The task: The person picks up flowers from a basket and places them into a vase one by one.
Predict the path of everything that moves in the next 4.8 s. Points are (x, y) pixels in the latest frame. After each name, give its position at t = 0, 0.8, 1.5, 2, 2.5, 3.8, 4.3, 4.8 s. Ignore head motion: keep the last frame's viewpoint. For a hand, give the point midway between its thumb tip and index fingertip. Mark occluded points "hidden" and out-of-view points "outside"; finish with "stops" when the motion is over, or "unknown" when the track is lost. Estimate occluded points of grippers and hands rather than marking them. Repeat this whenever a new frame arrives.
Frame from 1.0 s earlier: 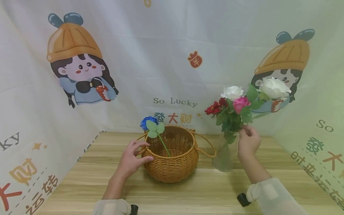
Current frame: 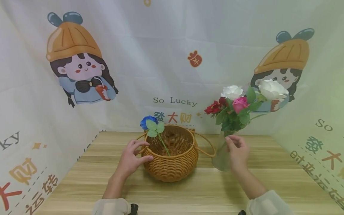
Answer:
right hand: (219, 135) (197, 132) (178, 123) (169, 122) (165, 125) (159, 134) (159, 137) (161, 134)

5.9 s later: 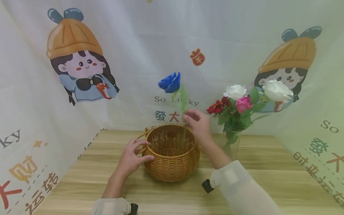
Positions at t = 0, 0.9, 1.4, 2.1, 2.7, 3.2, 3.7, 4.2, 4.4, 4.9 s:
blue rose: (181, 97) (210, 83) (223, 80) (238, 75) (241, 75) (241, 78) (239, 87) (238, 93) (236, 96) (237, 98)
right hand: (179, 114) (203, 102) (217, 100) (228, 94) (231, 95) (232, 95) (231, 102) (231, 107) (230, 109) (229, 112)

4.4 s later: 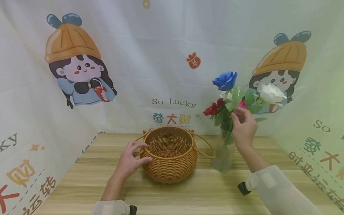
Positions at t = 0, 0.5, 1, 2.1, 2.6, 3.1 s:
blue rose: (232, 97) (232, 100) (235, 98) (234, 102) (230, 107) (227, 114)
right hand: (225, 110) (225, 114) (227, 111) (226, 115) (223, 119) (219, 126)

